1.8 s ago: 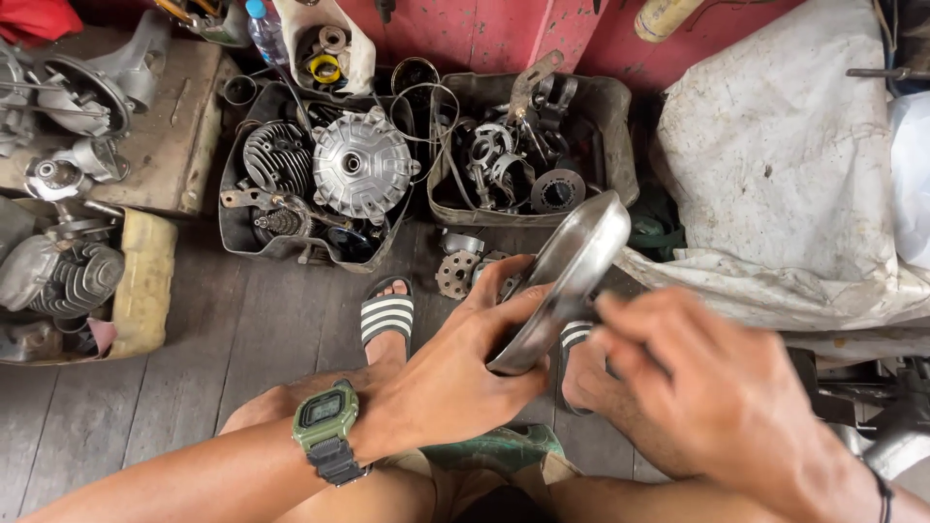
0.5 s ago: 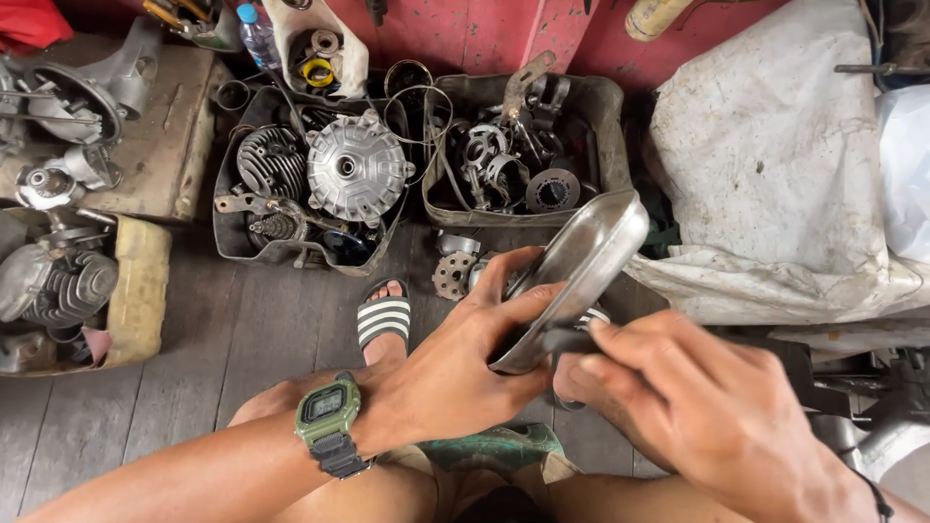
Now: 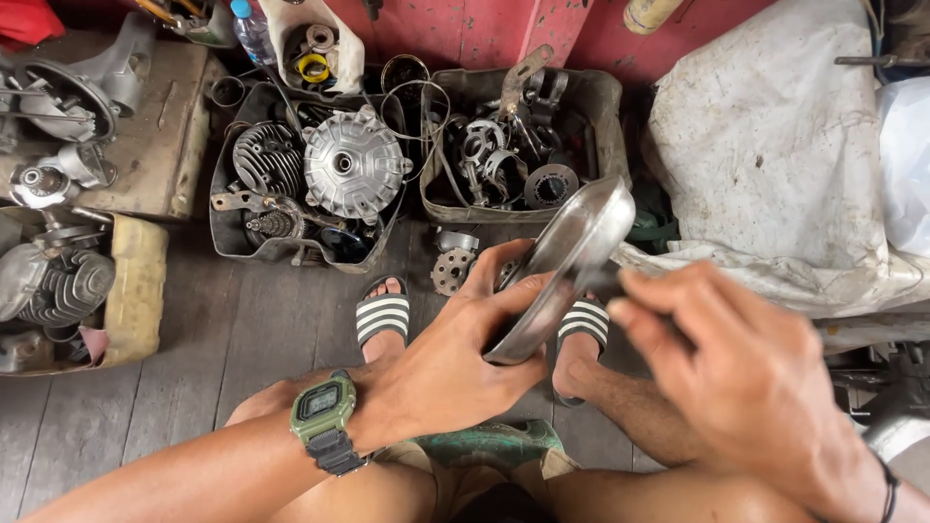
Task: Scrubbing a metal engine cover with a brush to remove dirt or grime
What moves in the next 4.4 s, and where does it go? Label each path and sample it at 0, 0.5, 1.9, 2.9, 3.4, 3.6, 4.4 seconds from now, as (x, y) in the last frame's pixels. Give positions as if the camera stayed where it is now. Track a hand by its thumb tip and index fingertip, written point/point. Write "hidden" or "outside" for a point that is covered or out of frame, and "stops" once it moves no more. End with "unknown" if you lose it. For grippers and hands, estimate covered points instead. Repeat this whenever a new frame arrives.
silver metal engine cover: (564, 269) (563, 266) (567, 272) (595, 321) (608, 415) (600, 467) (589, 408)
black-handled wire brush: (654, 298) (641, 313) (703, 302) (679, 419) (720, 499) outside (670, 509)
left hand: (533, 356)/(577, 290) (532, 357)/(584, 281) (530, 361)/(583, 296) (550, 421)/(608, 355) outside/(625, 449) outside (544, 508)/(596, 449)
right hand: (617, 333)/(621, 291) (607, 336)/(619, 298) (608, 322)/(620, 291) (605, 416)/(642, 375) (646, 509)/(656, 474) outside (609, 496)/(633, 466)

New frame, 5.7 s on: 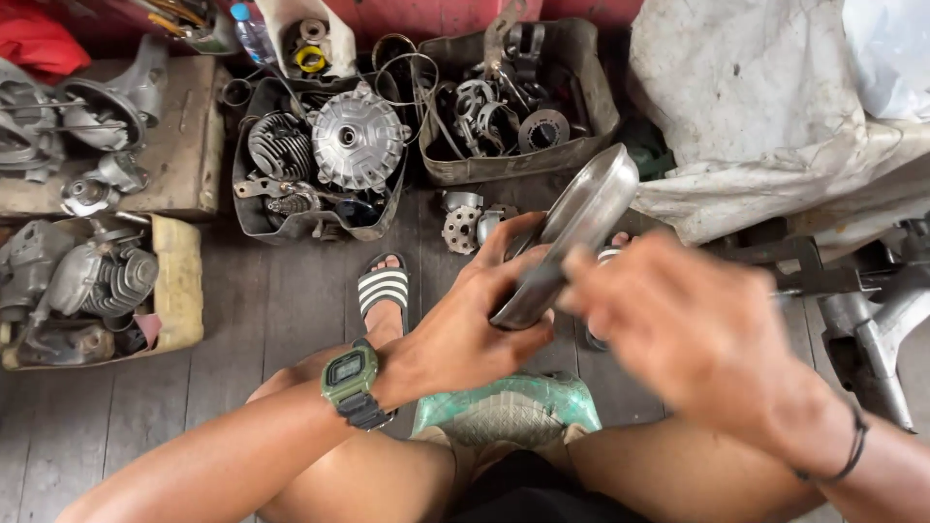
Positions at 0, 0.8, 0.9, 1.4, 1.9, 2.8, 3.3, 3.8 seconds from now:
silver metal engine cover: (568, 235) (564, 221) (561, 224) (552, 218) (553, 211) (553, 214) (557, 234) (567, 244)
black-handled wire brush: (632, 276) (685, 215) (633, 265) (631, 260) (632, 248) (627, 257) (683, 206) (661, 235)
left hand: (545, 325)/(579, 269) (531, 306)/(574, 250) (534, 303)/(573, 241) (531, 304)/(569, 236) (529, 302)/(570, 234) (530, 299)/(566, 230) (527, 310)/(565, 260) (534, 321)/(576, 264)
right hand: (570, 300)/(580, 271) (619, 245)/(614, 222) (594, 271)/(591, 246) (582, 276)/(591, 242) (578, 274)/(588, 237) (584, 265)/(588, 241) (605, 238)/(595, 220) (601, 253)/(586, 249)

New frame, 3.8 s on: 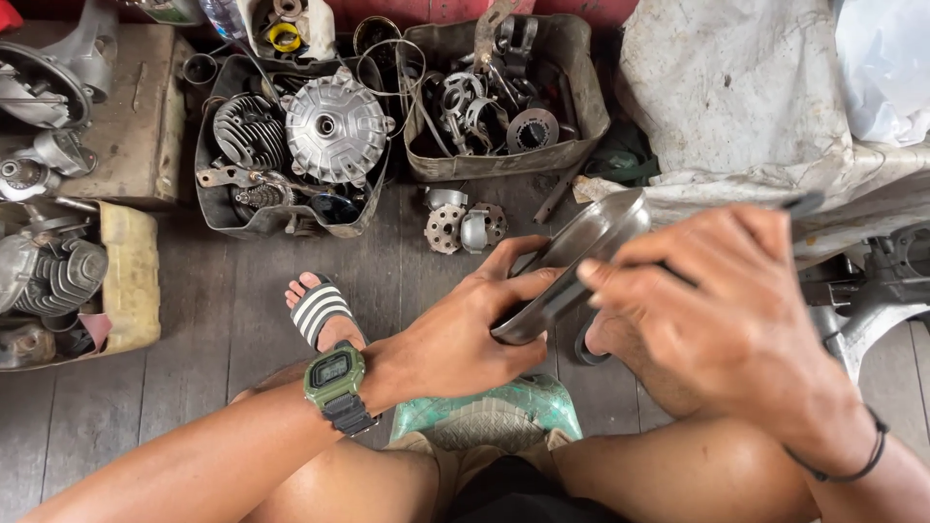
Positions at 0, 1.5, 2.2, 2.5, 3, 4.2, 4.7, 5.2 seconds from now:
silver metal engine cover: (571, 264) (538, 243) (530, 230) (529, 232) (549, 254) stops
black-handled wire brush: (676, 264) (690, 240) (695, 222) (672, 221) (649, 265) (673, 256) (644, 282) (662, 256)
left hand: (534, 345)/(579, 286) (513, 323)/(524, 299) (512, 309)/(505, 299) (509, 310)/(509, 297) (506, 333)/(555, 263) (512, 340)/(564, 271) stops
right hand: (610, 279)/(596, 275) (671, 242)/(656, 219) (680, 237)/(685, 203) (689, 237)/(679, 216) (637, 267)/(636, 249) (658, 269)/(657, 251) (643, 285)/(633, 264) (663, 264)/(650, 254)

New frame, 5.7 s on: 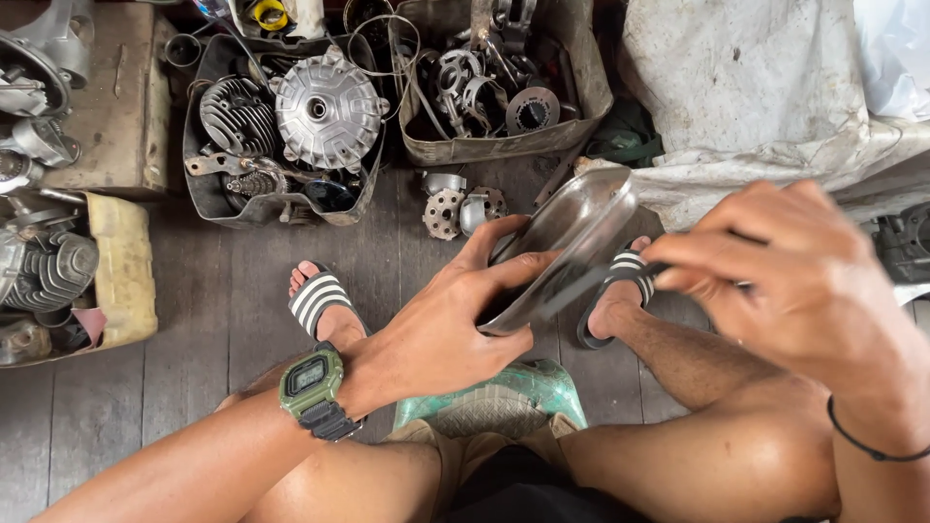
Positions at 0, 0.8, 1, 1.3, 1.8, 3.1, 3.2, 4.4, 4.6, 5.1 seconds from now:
silver metal engine cover: (559, 250) (543, 221) (537, 218) (532, 216) (520, 197) stops
black-handled wire brush: (657, 267) (654, 266) (671, 247) (657, 256) (611, 279) (635, 254) (635, 257) (620, 276) (614, 289) (626, 280)
left hand: (516, 331)/(569, 258) (516, 305)/(550, 240) (512, 306)/(547, 236) (511, 298)/(540, 234) (500, 290)/(527, 210) (502, 289)/(528, 228) (502, 290)/(529, 226) (501, 292)/(528, 217) (502, 291)/(530, 223) (506, 291)/(533, 230)
right hand: (674, 260)/(658, 255) (674, 270)/(657, 247) (673, 266)/(665, 242) (668, 271)/(653, 250) (653, 305)/(613, 256) (673, 285)/(634, 238) (673, 286)/(634, 239) (667, 303)/(623, 253) (663, 311)/(618, 262) (669, 314)/(624, 264)

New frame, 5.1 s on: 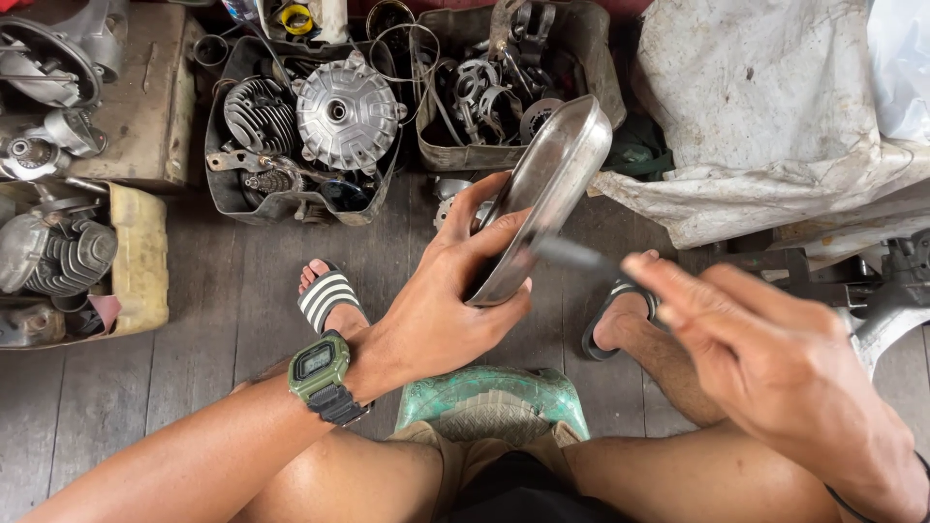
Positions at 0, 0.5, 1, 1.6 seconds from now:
black-handled wire brush: (639, 282) (650, 269) stops
right hand: (680, 316)/(638, 266) (677, 311)/(642, 255) (694, 292)/(650, 245) (687, 301)/(646, 249)

